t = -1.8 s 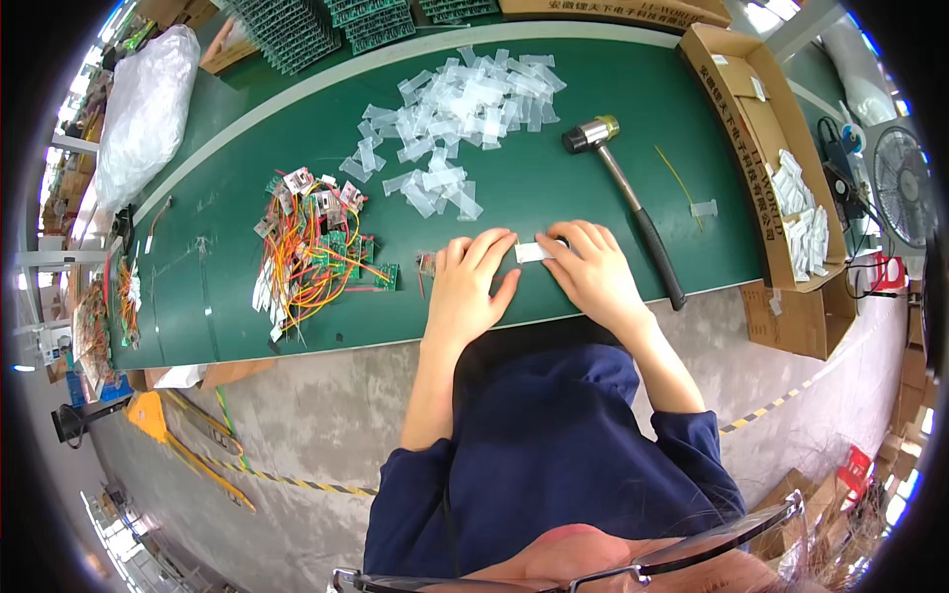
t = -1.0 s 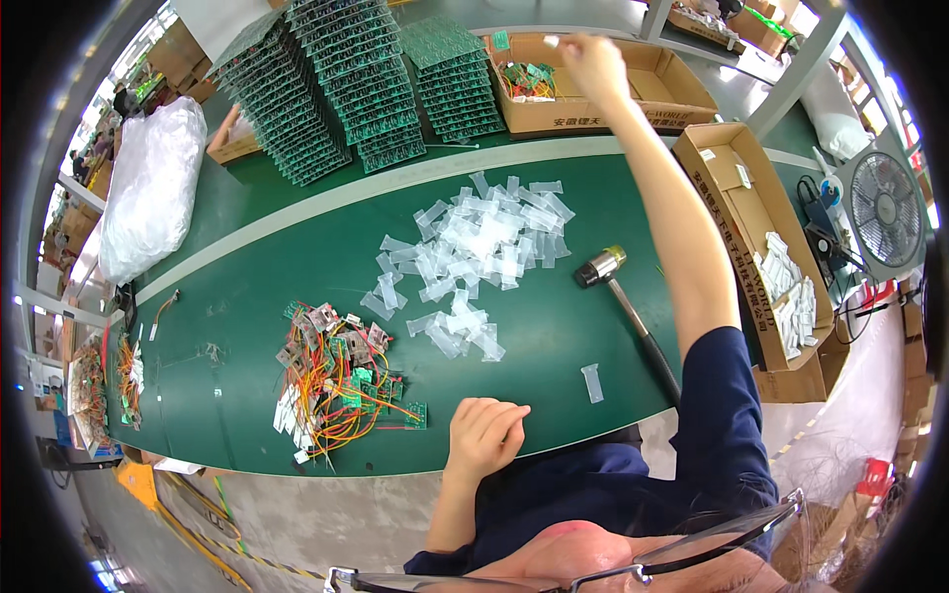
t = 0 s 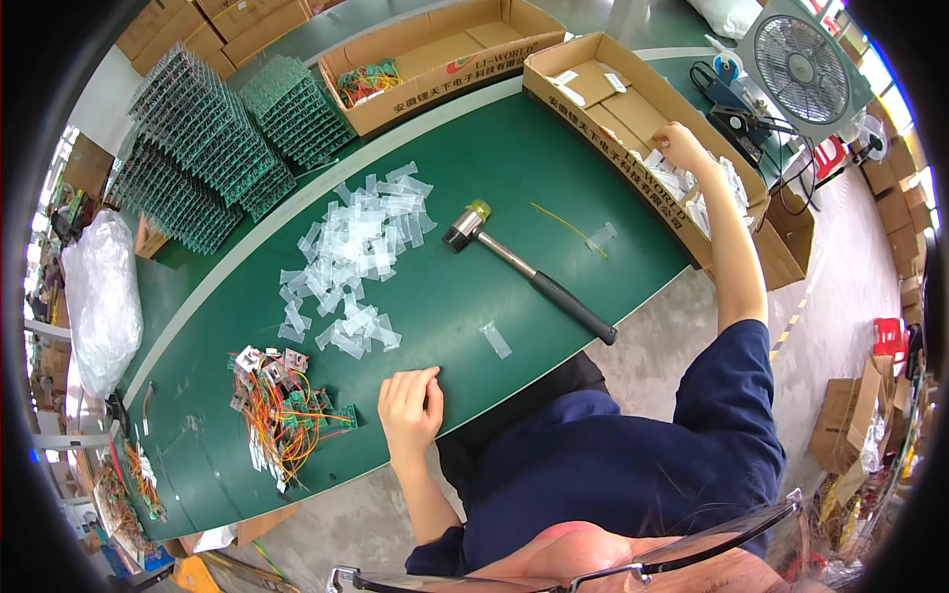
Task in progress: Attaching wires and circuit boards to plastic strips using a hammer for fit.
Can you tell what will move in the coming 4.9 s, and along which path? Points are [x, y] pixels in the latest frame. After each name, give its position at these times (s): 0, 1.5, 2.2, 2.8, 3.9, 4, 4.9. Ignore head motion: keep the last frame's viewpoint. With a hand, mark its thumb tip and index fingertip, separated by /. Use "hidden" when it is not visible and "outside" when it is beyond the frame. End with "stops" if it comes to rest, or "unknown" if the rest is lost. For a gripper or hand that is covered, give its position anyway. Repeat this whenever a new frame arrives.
circuit board with red and yellow wires: hidden hidden [334, 416] [203, 400] hidden hidden hidden
left hand: [429, 380]/[433, 372] [376, 406]/[375, 391] [335, 420]/[327, 415] [199, 407]/[189, 405] [326, 485]/[309, 486] [327, 481]/[313, 485] [121, 382]/[125, 373]
right hand: [665, 149]/[654, 139] [477, 366]/[458, 362] [473, 366]/[460, 362] unknown

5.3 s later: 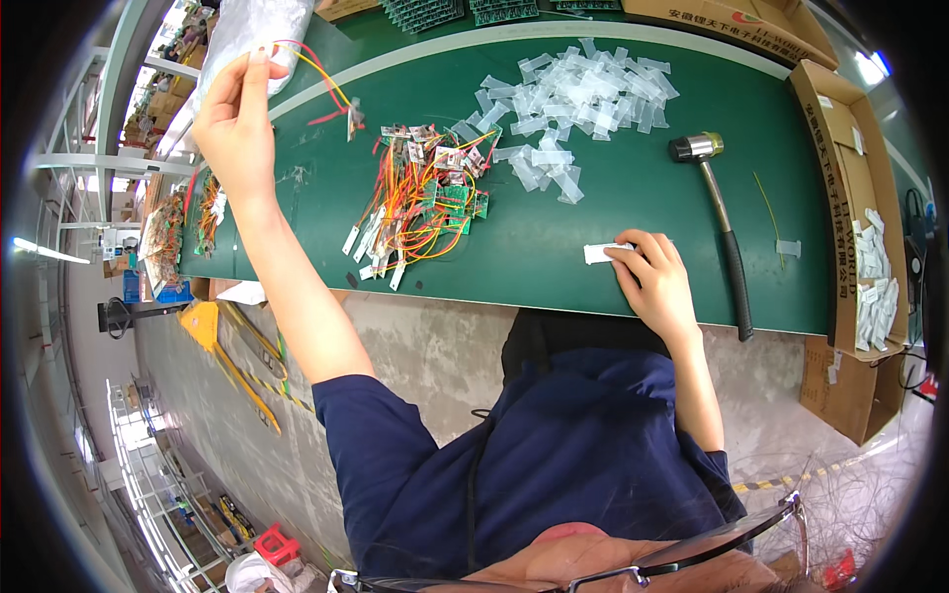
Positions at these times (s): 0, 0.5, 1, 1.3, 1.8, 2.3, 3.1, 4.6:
circuit board with red and yellow wires: [319, 70] [530, 108] [486, 237] [518, 255] [554, 265] [560, 250] [569, 253] [543, 269]
left hand: [254, 58]/[264, 48] [468, 123]/[475, 108] [443, 259]/[435, 233] [517, 266]/[530, 233] [571, 235]/[570, 221] [588, 252]/[590, 243] [598, 240]/[595, 236] [574, 272]/[572, 268]
right hand: [617, 265]/[612, 253] [618, 262]/[617, 244] [619, 263]/[619, 248] [618, 262]/[617, 241] [620, 264]/[621, 236] [619, 266]/[618, 233] [622, 268]/[619, 238] [606, 273]/[598, 253]

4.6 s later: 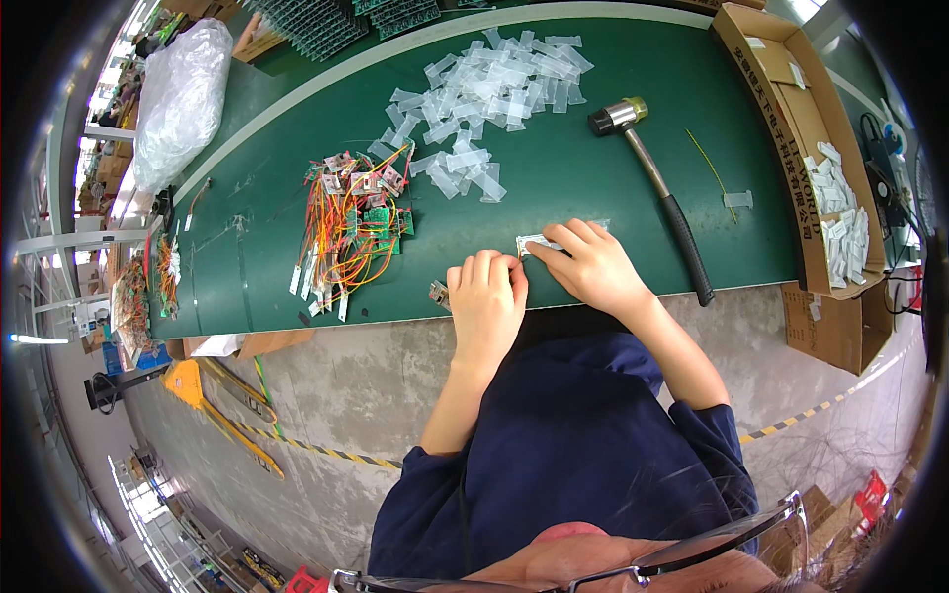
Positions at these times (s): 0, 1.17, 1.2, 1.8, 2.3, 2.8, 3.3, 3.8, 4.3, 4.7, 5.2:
circuit board with red and yellow wires: [483, 271] [495, 264] [495, 264] [475, 279] [475, 280] [475, 268] [475, 259] stops
translucent plastic cover: hidden hidden hidden hidden hidden hidden hidden hidden [514, 175] [588, 164] [557, 226]
left hand: [516, 268]/[512, 264] [488, 264]/[485, 258] [488, 263]/[485, 256] [520, 267]/[516, 260] [516, 275]/[518, 259] [515, 269]/[513, 243] [513, 270]/[518, 236] stops

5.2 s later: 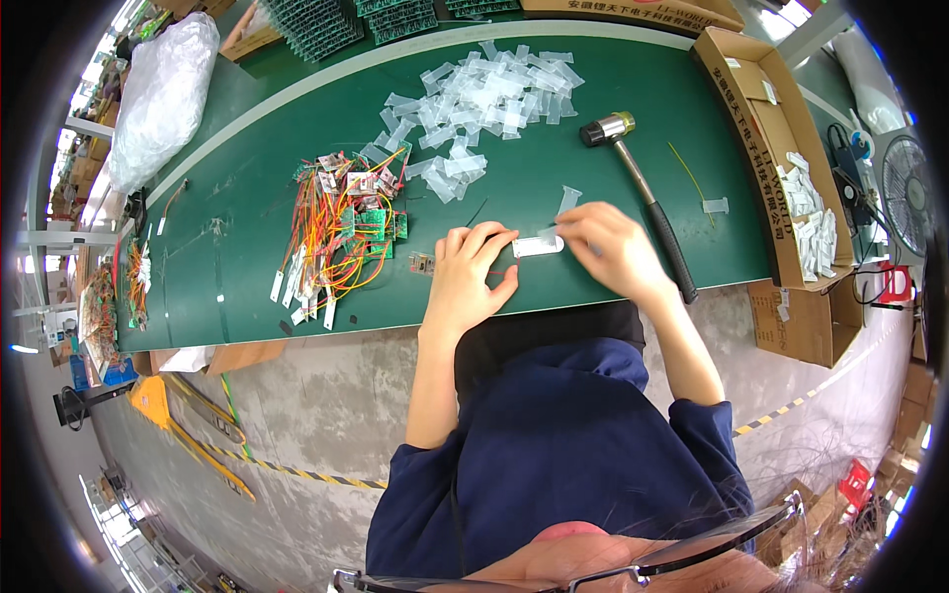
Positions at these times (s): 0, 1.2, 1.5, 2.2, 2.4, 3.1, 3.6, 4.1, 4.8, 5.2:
soft-faced hammer with black grip: [645, 191] [645, 191] [645, 191] [645, 191] [645, 191] [611, 279] [591, 290] [664, 198] [655, 192] [655, 192]
white plastic strip: [538, 246] [539, 246] [539, 247] [539, 245] [539, 245] [538, 245] [536, 246] [540, 243] [551, 199] outside
circuit board with red and yellow wires: [469, 258] [468, 259] [468, 259] [469, 256] [468, 257] [468, 258] [468, 256] [469, 256] [496, 214] outside
translucent plastic cover: [550, 231] [541, 245] [540, 245] [538, 245] [538, 245] [538, 245] [536, 246] [540, 243] [550, 199] outside
right hand: [571, 241]/[568, 232] [547, 258]/[535, 250] [548, 260]/[536, 249] [557, 253]/[543, 236] [630, 224]/[626, 200] [648, 340]/[645, 296] [622, 348]/[618, 302] [673, 237]/[681, 208] [570, 221]/[560, 200] outside

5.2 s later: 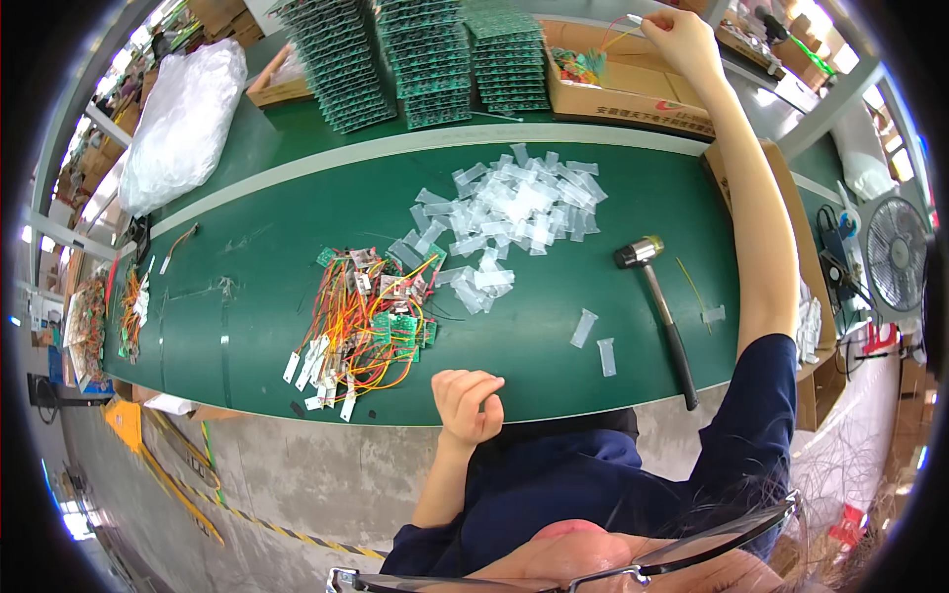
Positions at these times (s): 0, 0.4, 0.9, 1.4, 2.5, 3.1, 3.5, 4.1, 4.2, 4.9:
white plastic strip: hidden hidden [779, 255] [737, 250] [530, 366] [528, 368] [529, 367] [537, 350] stops
circuit board with red and yellow wires: hidden hidden hidden hidden [352, 403] [397, 376] [385, 383] [373, 306] [353, 328] [347, 495]
circuit board with red and yellow wires: hidden hidden hidden hidden hidden hidden [462, 409] [455, 418] [448, 414] [367, 288]
left hand: [493, 390]/[499, 380] [487, 389]/[499, 380] [486, 369]/[493, 363] [502, 367]/[508, 360] [339, 405]/[344, 406] [397, 380]/[406, 339] [335, 390]/[342, 363] [312, 285]/[319, 260] [270, 317]/[268, 283] [282, 468]/[278, 449]
right hand: [642, 21]/[650, 18] [624, 87]/[627, 83] [784, 266]/[779, 248] [734, 266]/[738, 241] [532, 379]/[530, 365] [531, 380]/[528, 367] [532, 377]/[530, 362] [453, 392]/[434, 371] [449, 390]/[430, 369] [373, 269]/[368, 246]

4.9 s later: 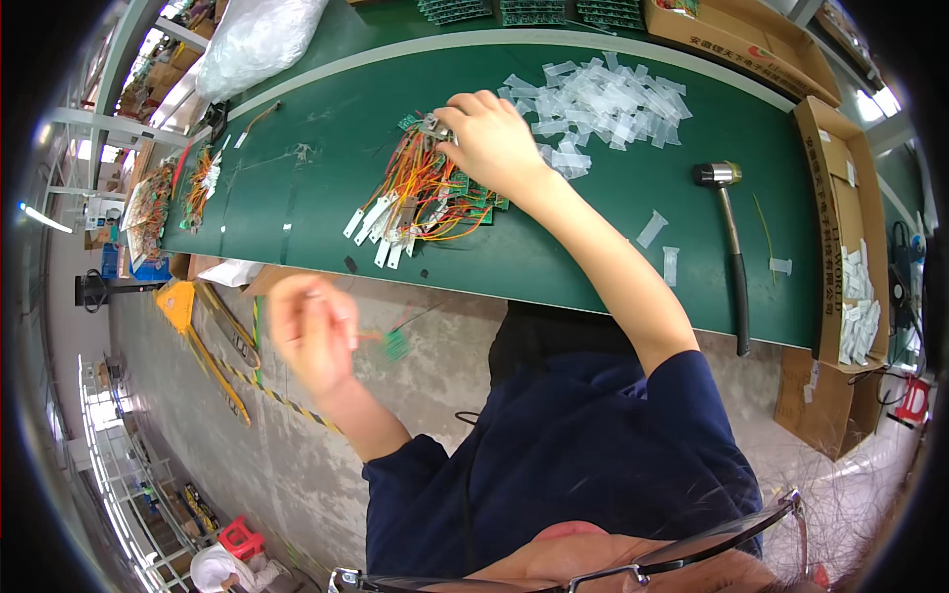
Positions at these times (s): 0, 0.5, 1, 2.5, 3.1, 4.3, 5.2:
white plastic strip: [595, 250] [593, 252] [601, 259] [601, 273] [592, 273] [594, 266] [593, 265]
circuit board with red and yellow wires: [371, 338] [513, 255] [514, 260] [521, 285] [523, 283] [524, 279] [528, 273]
left hand: [312, 299]/[313, 277] [560, 241]/[566, 238] [555, 243]/[558, 236] [584, 269]/[580, 263] [566, 279]/[569, 273] [570, 278]/[570, 275] [565, 278]/[568, 259]
right hand: [445, 137]/[443, 116] [608, 268]/[604, 243] [610, 274]/[607, 250] [607, 288]/[610, 263] [607, 294]/[601, 269] [606, 287]/[592, 266] [602, 284]/[591, 264]

